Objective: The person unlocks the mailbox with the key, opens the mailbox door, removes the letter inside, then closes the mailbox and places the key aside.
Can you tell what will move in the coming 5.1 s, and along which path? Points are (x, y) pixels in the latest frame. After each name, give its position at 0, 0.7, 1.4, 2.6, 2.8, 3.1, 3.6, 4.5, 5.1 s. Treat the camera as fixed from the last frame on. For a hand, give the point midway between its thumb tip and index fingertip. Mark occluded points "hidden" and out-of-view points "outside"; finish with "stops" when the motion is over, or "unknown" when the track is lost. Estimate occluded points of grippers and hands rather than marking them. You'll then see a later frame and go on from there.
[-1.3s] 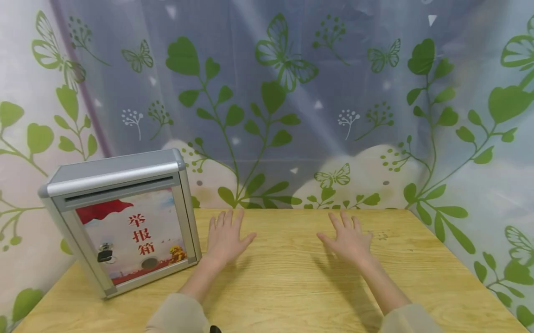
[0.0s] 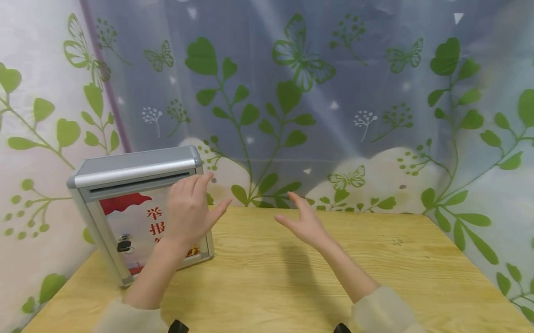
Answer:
left hand: (223, 187) (138, 164) (107, 182) (119, 201) (120, 201) (123, 200) stops
right hand: (282, 201) (253, 197) (227, 201) (201, 212) stops

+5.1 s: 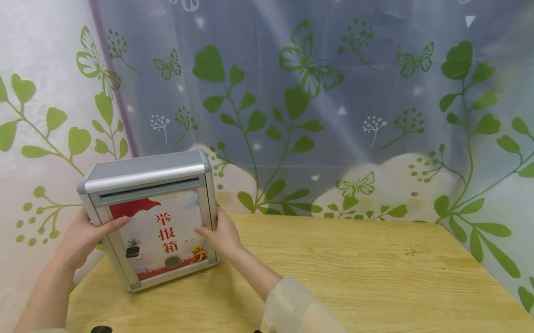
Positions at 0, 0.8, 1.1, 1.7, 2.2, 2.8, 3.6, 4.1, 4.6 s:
silver mailbox with red-lettered door: (156, 222) (168, 206) (180, 199) (202, 187) (218, 184) (239, 181) (275, 182) (294, 186) (304, 191)
left hand: (131, 203) (143, 190) (155, 185) (177, 172) (193, 167) (213, 164) (243, 163) (264, 168) (271, 170)
right hand: (206, 217) (219, 202) (230, 196) (250, 189) (264, 187) (282, 186) (314, 189) (331, 194) (337, 202)

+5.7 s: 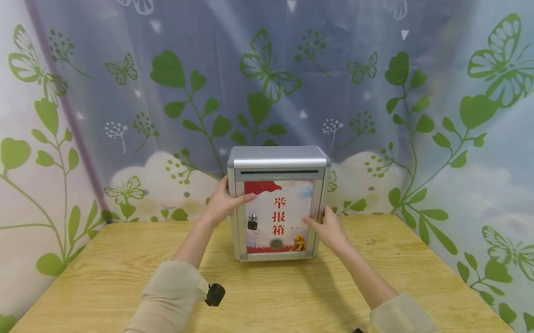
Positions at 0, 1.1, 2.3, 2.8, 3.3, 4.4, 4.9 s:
left hand: (247, 183) (248, 189) (249, 189) (236, 179) (235, 166) (246, 171) (245, 172)
right hand: (308, 213) (308, 217) (309, 215) (313, 214) (321, 217) (265, 233) (255, 229)

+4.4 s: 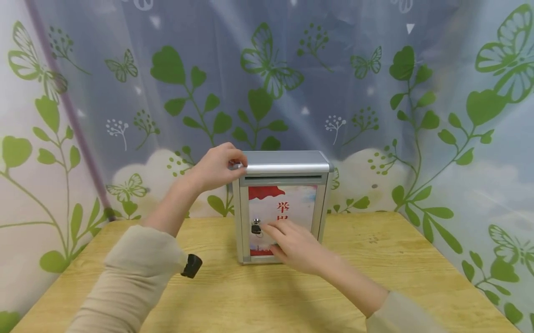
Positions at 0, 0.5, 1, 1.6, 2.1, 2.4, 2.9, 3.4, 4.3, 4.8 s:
black-headed keys: (256, 228) (256, 229) (255, 228) (254, 227) (256, 227) (257, 223) (257, 223) (257, 227) (262, 238) (269, 246)
right hand: (266, 232) (257, 228) (255, 226) (253, 226) (254, 224) (254, 223) (255, 225) (257, 228) (262, 241) (269, 248)

